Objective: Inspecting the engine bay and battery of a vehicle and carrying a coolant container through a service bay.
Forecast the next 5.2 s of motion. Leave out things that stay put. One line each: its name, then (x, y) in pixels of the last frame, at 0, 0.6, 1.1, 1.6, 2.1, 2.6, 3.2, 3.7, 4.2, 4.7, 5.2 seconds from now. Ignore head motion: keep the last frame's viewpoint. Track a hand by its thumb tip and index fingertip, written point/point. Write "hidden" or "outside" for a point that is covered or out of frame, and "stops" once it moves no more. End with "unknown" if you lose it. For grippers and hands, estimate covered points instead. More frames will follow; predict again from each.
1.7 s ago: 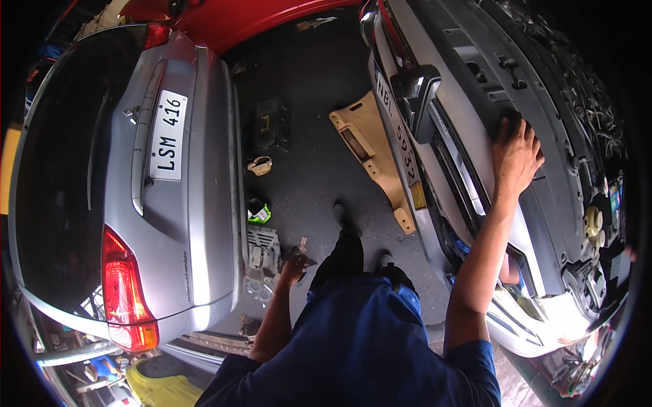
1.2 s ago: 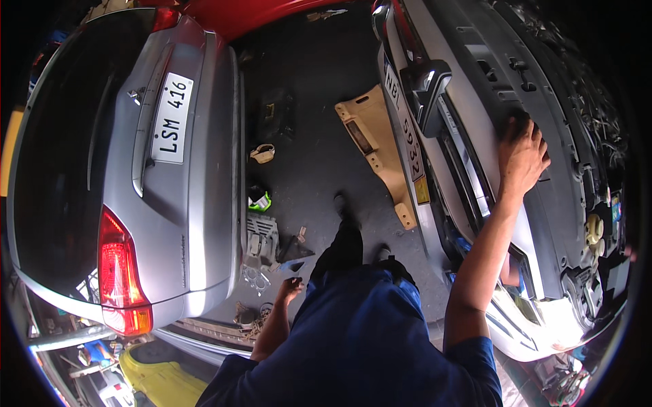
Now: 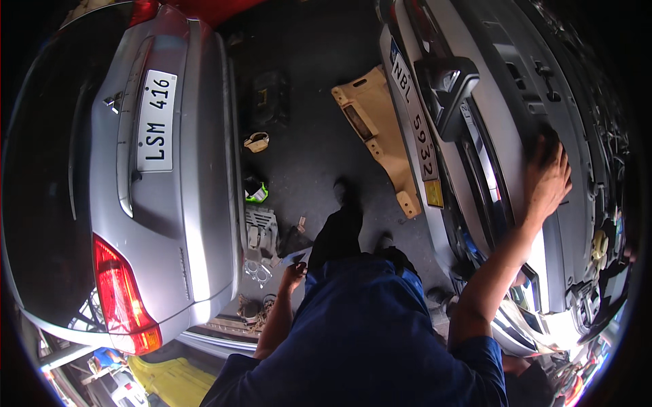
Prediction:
left hand: (305, 264)/(305, 269) (267, 217)/(271, 216) (269, 189)/(273, 193) (275, 118)/(276, 119) (269, 38)/(269, 40) (292, 33)/(298, 36) (292, 12)/(298, 16) outside outside outside/(369, 1) (359, 3)/(361, 7)
right hand: (542, 139)/(557, 135) (483, 42)/(485, 39) (340, 41)/(348, 39) outside (357, 1)/(359, 3) outside outside outside outside outside outside

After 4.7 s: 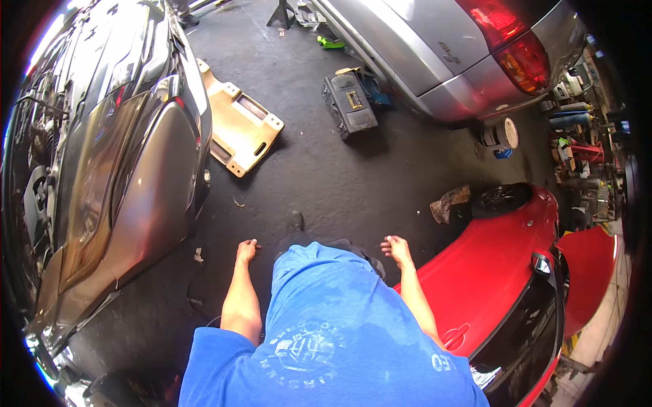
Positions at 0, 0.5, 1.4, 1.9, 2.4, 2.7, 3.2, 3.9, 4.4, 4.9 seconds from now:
left hand: (256, 236)/(256, 239) (259, 214)/(260, 216) (305, 212)/(305, 215) (353, 190)/(349, 195) (436, 147)/(428, 152) (470, 141)/(463, 145) (497, 135)/(491, 138) (531, 129)/(528, 129) (552, 115)/(549, 116) (550, 122)/(547, 122)
right hand: (388, 235)/(384, 238) (389, 245)/(384, 249) (434, 210)/(428, 214) (457, 186)/(449, 187) (473, 210)/(470, 212) (476, 214)/(472, 214) (525, 182)/(521, 182) (550, 172)/(548, 171) (548, 171)/(547, 169) (571, 149)/(569, 148)

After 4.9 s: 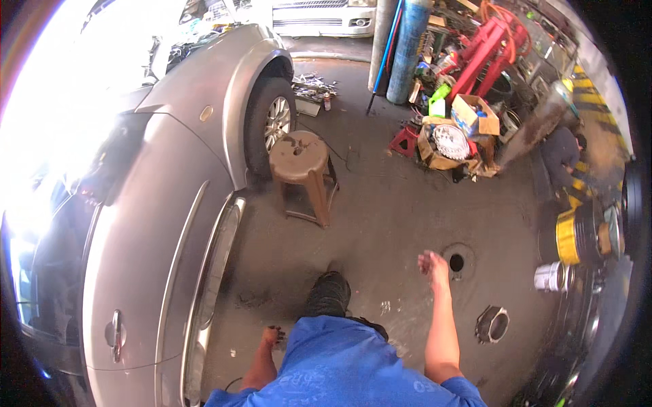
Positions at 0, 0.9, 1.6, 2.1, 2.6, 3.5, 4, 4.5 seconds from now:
left hand: (283, 325)/(283, 324) (340, 145)/(339, 153) (324, 49)/(323, 54) (315, 7)/(313, 11) (286, 16)/(285, 20) (217, 30)/(217, 33) (185, 33)/(183, 36) (166, 51)/(164, 51)
right hand: (432, 253)/(425, 252) (433, 135)/(431, 138) (363, 43)/(362, 47) (353, 36)/(353, 39) (302, 20)/(302, 23) (246, 37)/(247, 37) (206, 42)/(207, 44) (174, 56)/(175, 59)

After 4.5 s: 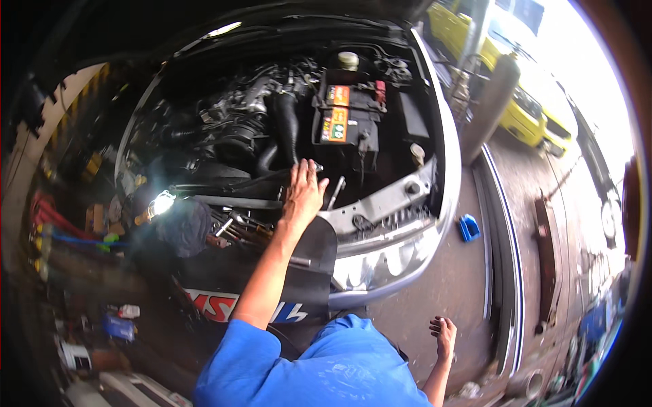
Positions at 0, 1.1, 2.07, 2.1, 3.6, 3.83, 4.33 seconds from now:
metal radiator cap: (318, 168) hidden (291, 167) (290, 168) (297, 169) (293, 169) (351, 127)
left hand: (326, 179)/(311, 159) (316, 175)/(299, 166) (312, 160)/(293, 173) (312, 160)/(292, 173) (310, 171)/(296, 177) (302, 166)/(286, 174) (341, 126)/(348, 125)
right hand: (443, 318)/(436, 317) (417, 185)/(417, 176) (416, 186)/(412, 180) (416, 187)/(412, 181) (416, 190)/(414, 183) (416, 190)/(413, 183) (421, 194)/(415, 184)

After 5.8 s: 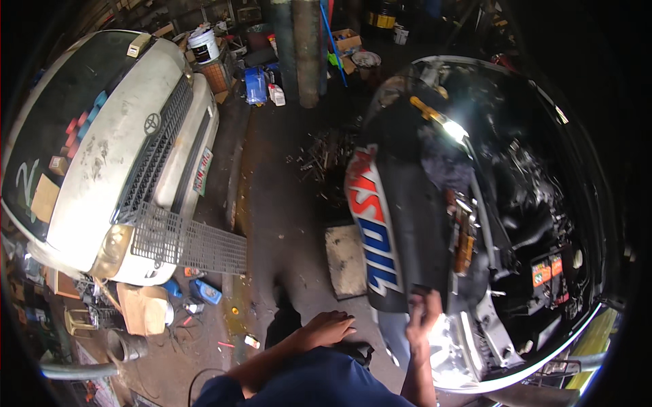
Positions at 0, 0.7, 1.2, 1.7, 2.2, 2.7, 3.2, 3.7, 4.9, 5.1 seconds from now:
green coolant jug with black cap: hidden hidden hidden hidden (325, 49) (325, 49) (320, 43) (373, 51) (386, 45) (389, 48)
left hand: (353, 331)/(352, 320) (246, 172)/(246, 173) (267, 91)/(267, 95) (302, 43)/(302, 47) (362, 42)/(361, 46) (331, 51)/(330, 55) (322, 40)/(320, 42) (374, 52)/(372, 56) (391, 42)/(394, 45) (393, 46)/(398, 48)
right hand: (417, 297)/(415, 293) (280, 192)/(286, 192) (295, 80)/(299, 82) (333, 119)/(331, 121) (379, 91)/(378, 93) (394, 100)/(393, 103) (381, 93)/(379, 96) (374, 56)/(384, 56) (382, 47)/(389, 50) (386, 50)/(392, 52)

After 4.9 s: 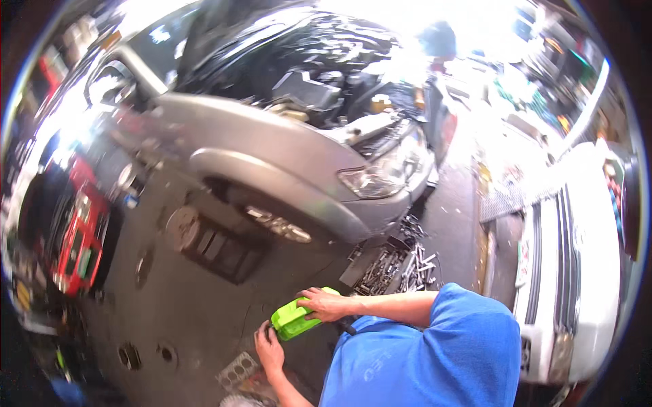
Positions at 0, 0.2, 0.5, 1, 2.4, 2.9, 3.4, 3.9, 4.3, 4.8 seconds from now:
green coolant jug with black cap: (300, 315) (310, 294) (341, 295) (444, 300) (527, 174) (506, 127) (488, 96) (463, 78) (459, 66) (451, 61)
left hand: (270, 329)/(267, 322) (278, 312)/(274, 299) (306, 302)/(299, 297) (338, 305)/(334, 298) (517, 173)/(515, 165) (499, 119)/(491, 115) (473, 96)/(464, 96) (433, 63)/(426, 61) (408, 50)/(401, 54) (404, 51)/(398, 56)
right hand: (307, 319)/(298, 306) (313, 299)/(307, 284) (346, 303)/(340, 287) (446, 305)/(456, 295) (530, 184)/(529, 178) (513, 129)/(511, 126) (493, 95)/(490, 93) (467, 75)/(463, 74) (465, 60)/(461, 60) (458, 55)/(454, 55)

